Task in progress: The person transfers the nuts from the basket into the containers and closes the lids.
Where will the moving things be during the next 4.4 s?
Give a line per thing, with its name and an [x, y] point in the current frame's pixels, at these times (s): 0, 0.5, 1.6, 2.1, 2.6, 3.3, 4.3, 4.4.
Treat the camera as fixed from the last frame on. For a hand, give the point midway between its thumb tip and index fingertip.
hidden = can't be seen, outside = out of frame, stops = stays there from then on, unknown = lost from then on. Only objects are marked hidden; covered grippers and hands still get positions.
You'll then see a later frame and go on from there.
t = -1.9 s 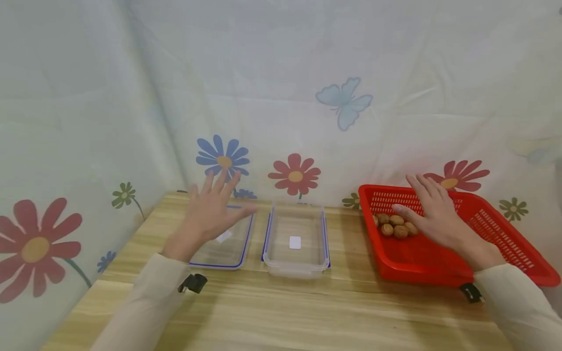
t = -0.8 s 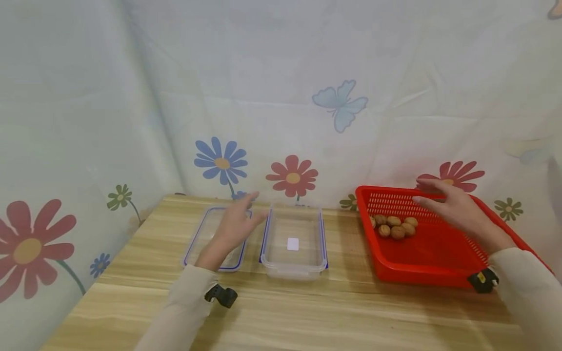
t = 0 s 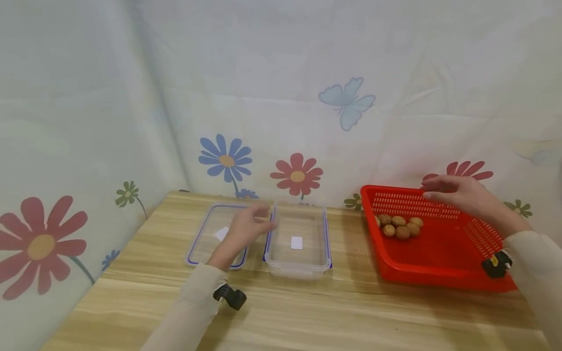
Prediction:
brown walnut: [416, 222] [416, 222] [416, 222] [420, 226] [424, 227] [421, 202] [387, 193] [382, 193]
right hand: [412, 192] [409, 196] [406, 216] [409, 223] [410, 225] [408, 200] [381, 190] [378, 191]

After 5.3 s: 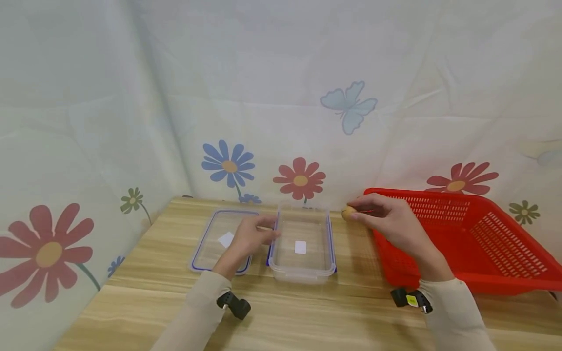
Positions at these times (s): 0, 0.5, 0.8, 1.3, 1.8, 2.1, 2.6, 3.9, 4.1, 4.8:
brown walnut: [350, 213] [320, 228] [306, 237] [290, 254] [288, 260] [286, 261] [288, 263] [292, 266] stops
right hand: [342, 210] [314, 225] [299, 235] [282, 250] [279, 256] [279, 257] [281, 258] [336, 213] [350, 205] [390, 185]

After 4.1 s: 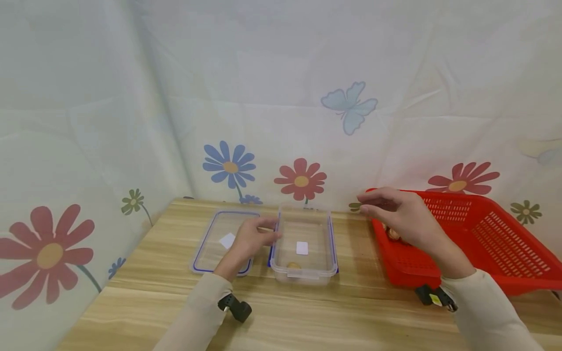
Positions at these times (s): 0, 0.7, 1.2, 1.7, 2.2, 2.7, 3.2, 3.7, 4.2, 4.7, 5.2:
brown walnut: [420, 235] [420, 235] [420, 235] [420, 235] [420, 235] [420, 235] [421, 236] [420, 226] [412, 205] [398, 194] [384, 195]
right hand: [352, 205] [391, 184] [400, 189] [407, 201] [411, 218] [408, 228] [407, 231] [407, 222] [401, 202] [388, 192] [376, 192]

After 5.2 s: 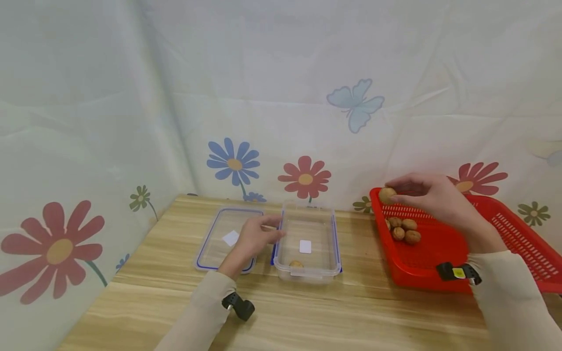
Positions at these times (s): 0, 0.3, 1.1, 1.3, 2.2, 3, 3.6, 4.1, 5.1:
brown walnut: [387, 196] [372, 204] [340, 220] [332, 226] [312, 255] [310, 263] stops
right hand: [380, 192] [365, 199] [334, 216] [327, 222] [305, 250] [303, 261] [302, 264] [303, 264] [321, 236]

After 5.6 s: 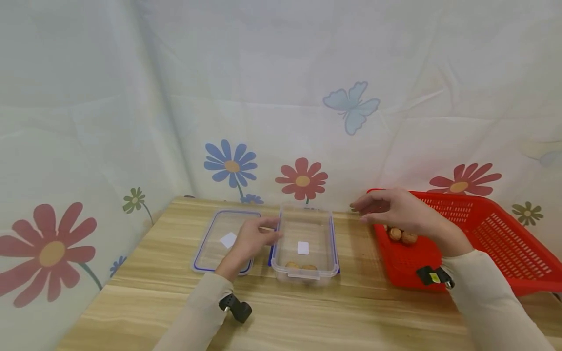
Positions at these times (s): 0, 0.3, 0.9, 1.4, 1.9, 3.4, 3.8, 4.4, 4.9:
brown walnut: [409, 238] [409, 238] [409, 238] [409, 238] [409, 238] [407, 239] [408, 237] [403, 222] [393, 206]
right hand: [349, 215] [365, 206] [378, 204] [385, 210] [391, 215] [395, 233] [393, 232] [392, 218] [384, 205]

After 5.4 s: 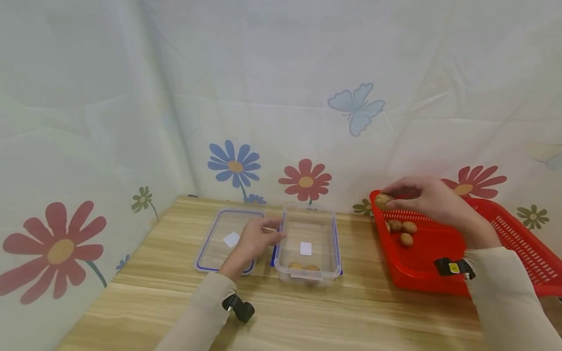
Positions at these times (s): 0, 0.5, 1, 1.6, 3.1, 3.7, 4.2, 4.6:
brown walnut: [383, 201] [361, 207] [339, 217] [319, 229] [287, 262] stops
right hand: [376, 200] [355, 205] [333, 215] [314, 227] [281, 259] [281, 262] [284, 259] [289, 251]

